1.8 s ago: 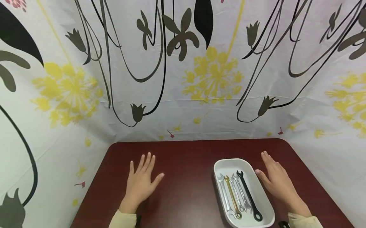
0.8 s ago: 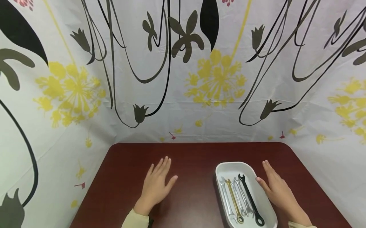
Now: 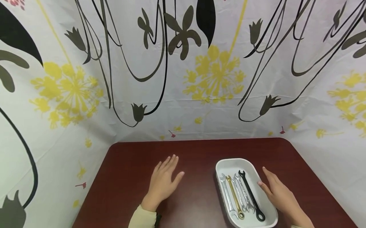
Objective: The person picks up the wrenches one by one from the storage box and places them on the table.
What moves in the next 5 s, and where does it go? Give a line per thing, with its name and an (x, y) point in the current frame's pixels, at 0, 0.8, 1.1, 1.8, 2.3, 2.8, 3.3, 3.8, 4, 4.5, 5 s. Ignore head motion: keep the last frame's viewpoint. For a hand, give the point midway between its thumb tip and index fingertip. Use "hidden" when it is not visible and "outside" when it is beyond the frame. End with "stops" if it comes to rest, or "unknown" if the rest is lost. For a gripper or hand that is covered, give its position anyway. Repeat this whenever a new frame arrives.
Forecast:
left hand: (184, 165) (202, 168) (210, 169) (224, 173) (232, 177) (237, 186) (237, 192) (237, 195) (237, 194) (235, 194) (234, 195)
right hand: (264, 175) (268, 183) (266, 183) (266, 185) (266, 185) (266, 186) (266, 187) (265, 188) stops

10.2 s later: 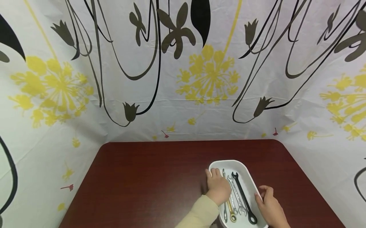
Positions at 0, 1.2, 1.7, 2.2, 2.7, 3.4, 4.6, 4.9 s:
large silver double open-ended wrench: (225, 196) (211, 185) (199, 184) (182, 185) (170, 188) (160, 194) stops
left hand: (229, 188) (214, 177) (201, 176) (186, 178) (172, 181) (162, 187) (170, 180) (185, 173)

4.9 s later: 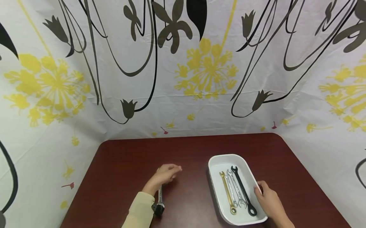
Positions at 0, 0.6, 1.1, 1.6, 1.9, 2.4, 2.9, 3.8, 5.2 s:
left hand: (184, 169) (202, 166) (212, 168) (223, 168) (227, 168) (233, 170) (235, 173) (232, 178) (230, 181)

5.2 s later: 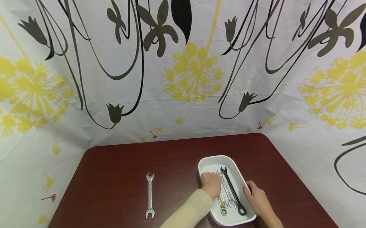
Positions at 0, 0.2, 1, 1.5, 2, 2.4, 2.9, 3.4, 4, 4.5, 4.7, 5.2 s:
gold combination wrench: (218, 194) (218, 194) (217, 195) (217, 195) (214, 194) (213, 194) (214, 193) (218, 188) (218, 184) (214, 179) (211, 178) (202, 175)
left hand: (220, 182) (219, 183) (218, 183) (219, 183) (219, 186) (220, 187) (220, 186) (222, 179) (220, 174) (215, 170) (213, 169) (203, 167)

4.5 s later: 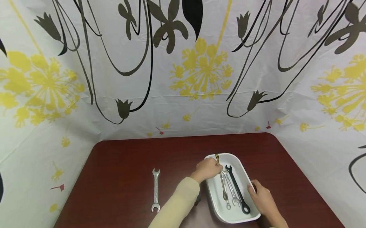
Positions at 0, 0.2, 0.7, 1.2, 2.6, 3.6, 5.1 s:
gold combination wrench: (221, 177) (218, 176) (209, 174) (199, 177) (181, 187) (175, 191) (170, 191)
left hand: (222, 169) (220, 168) (209, 165) (199, 168) (183, 178) (178, 182) (171, 183)

